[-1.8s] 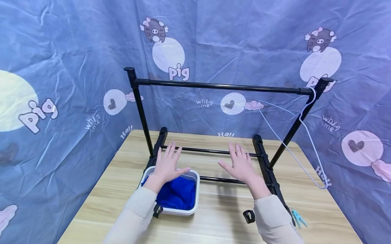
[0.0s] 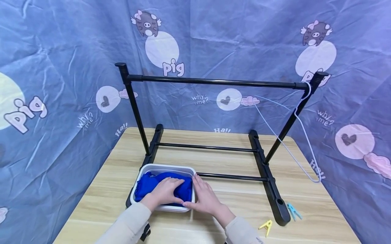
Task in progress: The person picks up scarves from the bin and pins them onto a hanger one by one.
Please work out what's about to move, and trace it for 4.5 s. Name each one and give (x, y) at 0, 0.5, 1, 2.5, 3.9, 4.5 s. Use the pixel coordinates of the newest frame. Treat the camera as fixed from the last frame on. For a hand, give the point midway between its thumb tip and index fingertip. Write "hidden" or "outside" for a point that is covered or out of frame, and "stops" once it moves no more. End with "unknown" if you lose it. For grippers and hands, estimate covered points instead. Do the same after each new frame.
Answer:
left hand: (187, 194) (187, 193) (186, 191) (181, 180) (171, 166) (171, 163)

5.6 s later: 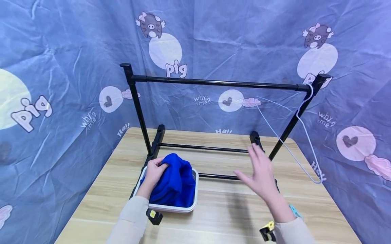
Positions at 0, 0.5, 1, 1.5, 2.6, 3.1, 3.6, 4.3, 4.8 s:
blue fringed scarf: (172, 182) (172, 182) (172, 182) (172, 182) (173, 180) (174, 179) (175, 179) (177, 176) (178, 174)
light blue wire hanger: (291, 129) (291, 129) (290, 128) (290, 128) (277, 123) (261, 125) (228, 133) (200, 142) (188, 150)
left hand: (172, 162) (171, 162) (171, 162) (171, 162) (172, 159) (173, 158) (174, 157) (178, 151) (178, 148)
right hand: (246, 160) (316, 149) (324, 157) (320, 160) (312, 157) (298, 159) (267, 164) (243, 168) (231, 175)

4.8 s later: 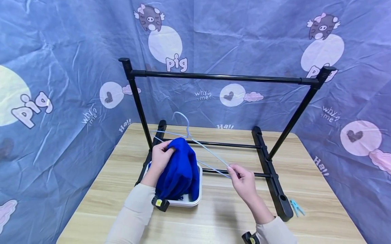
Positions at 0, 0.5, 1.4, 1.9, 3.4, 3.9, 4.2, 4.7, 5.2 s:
blue fringed scarf: (178, 170) (179, 169) (184, 162) (186, 160) (189, 165) stops
light blue wire hanger: (188, 146) (183, 148) (182, 144) (182, 148) (191, 145) (194, 145) (198, 143) stops
left hand: (179, 144) (179, 144) (175, 138) (181, 128) (189, 139) (192, 140) (193, 141) (191, 153) (193, 159)
right hand: (232, 171) (230, 176) (228, 176) (226, 179) (239, 169) (241, 169) (243, 167) stops

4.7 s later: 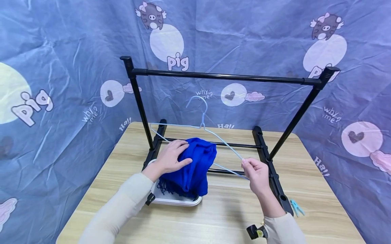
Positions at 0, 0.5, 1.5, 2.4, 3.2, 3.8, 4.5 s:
left hand: (193, 153) (195, 158) (192, 155) (183, 140) (189, 141) (197, 162) (187, 144)

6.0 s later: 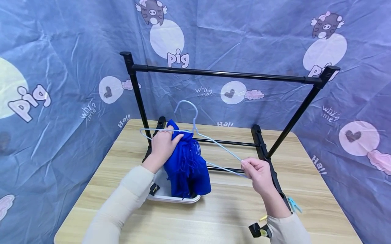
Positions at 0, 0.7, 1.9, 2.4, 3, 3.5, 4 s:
left hand: (180, 136) (185, 144) (169, 133) (166, 130) (163, 133) (164, 136) (191, 148)

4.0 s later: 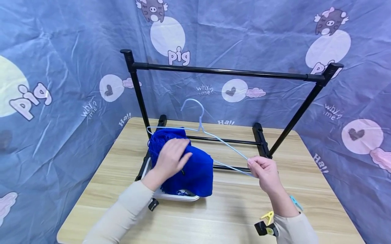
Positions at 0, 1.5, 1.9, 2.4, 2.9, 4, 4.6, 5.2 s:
blue fringed scarf: (182, 165) (191, 167) (197, 169) (197, 169) (199, 166) (197, 166) (198, 166) (192, 163)
light blue wire hanger: (200, 144) (199, 140) (200, 141) (199, 139) (201, 136) (196, 136) (195, 138) (194, 139)
left hand: (192, 147) (220, 160) (226, 162) (219, 161) (198, 146) (174, 146) (170, 141) (172, 130)
right hand: (254, 166) (253, 164) (253, 165) (252, 163) (254, 159) (251, 156) unknown

